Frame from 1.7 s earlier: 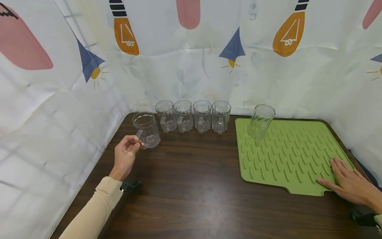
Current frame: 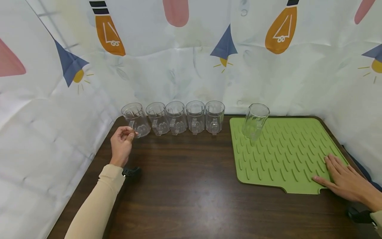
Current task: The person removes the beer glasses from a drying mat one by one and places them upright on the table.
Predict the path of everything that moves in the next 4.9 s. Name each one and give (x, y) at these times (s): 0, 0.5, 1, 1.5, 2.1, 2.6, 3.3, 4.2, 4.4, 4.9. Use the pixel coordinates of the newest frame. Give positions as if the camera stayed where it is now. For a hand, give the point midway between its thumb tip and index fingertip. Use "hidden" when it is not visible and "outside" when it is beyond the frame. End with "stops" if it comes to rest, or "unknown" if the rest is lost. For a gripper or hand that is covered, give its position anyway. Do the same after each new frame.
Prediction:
left hand: (125, 132) (129, 130) (132, 130) (128, 130) (129, 121) (149, 116) (189, 113) (237, 122) (243, 125) (245, 129)

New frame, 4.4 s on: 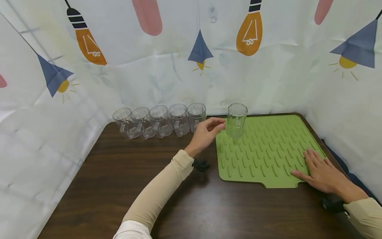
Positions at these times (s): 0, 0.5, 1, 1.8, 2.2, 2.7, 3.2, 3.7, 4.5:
left hand: (219, 124) (224, 128) (232, 131) (237, 133) (236, 132) (233, 132) (229, 131) (228, 132) (224, 134)

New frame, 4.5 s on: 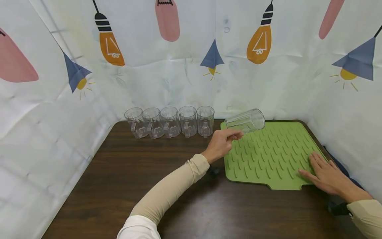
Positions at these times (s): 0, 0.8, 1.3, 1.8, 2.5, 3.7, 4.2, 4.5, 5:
clear beer glass with handle: (245, 122) (242, 125) (238, 127) (239, 128) (239, 131) (237, 132) (237, 130) (238, 128) (235, 124)
left hand: (233, 135) (231, 139) (229, 141) (229, 143) (231, 147) (231, 150) (231, 148) (222, 141) (213, 138)
right hand: (302, 163) (302, 143) (292, 136) (275, 132) (261, 131) (248, 133) (248, 131) (249, 128) (247, 125)

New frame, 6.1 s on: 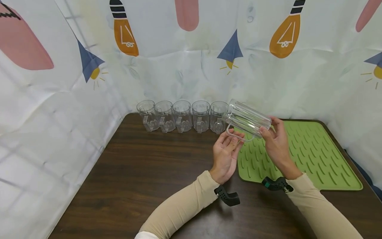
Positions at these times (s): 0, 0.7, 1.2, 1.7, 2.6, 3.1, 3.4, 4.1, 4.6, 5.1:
clear beer glass with handle: (248, 118) (245, 119) (243, 115) (238, 114) (219, 117) (204, 121) (191, 122) (167, 129) (156, 134) (151, 135)
left hand: (231, 133) (229, 134) (226, 132) (222, 131) (206, 134) (191, 137) (179, 139) (156, 144) (145, 148) (139, 149)
right hand: (260, 122) (258, 121) (264, 117) (277, 120) (299, 137) (304, 148) (309, 152) (317, 161) (318, 164) unknown

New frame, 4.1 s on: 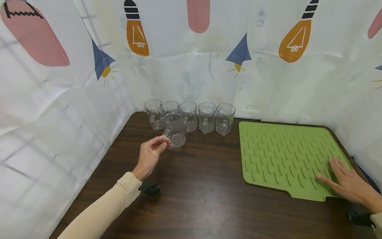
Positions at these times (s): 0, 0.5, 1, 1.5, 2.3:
clear beer glass with handle: (174, 129) (162, 133) (157, 134) (153, 135) hidden
left hand: (163, 143) (151, 146) (145, 146) (141, 147) unknown

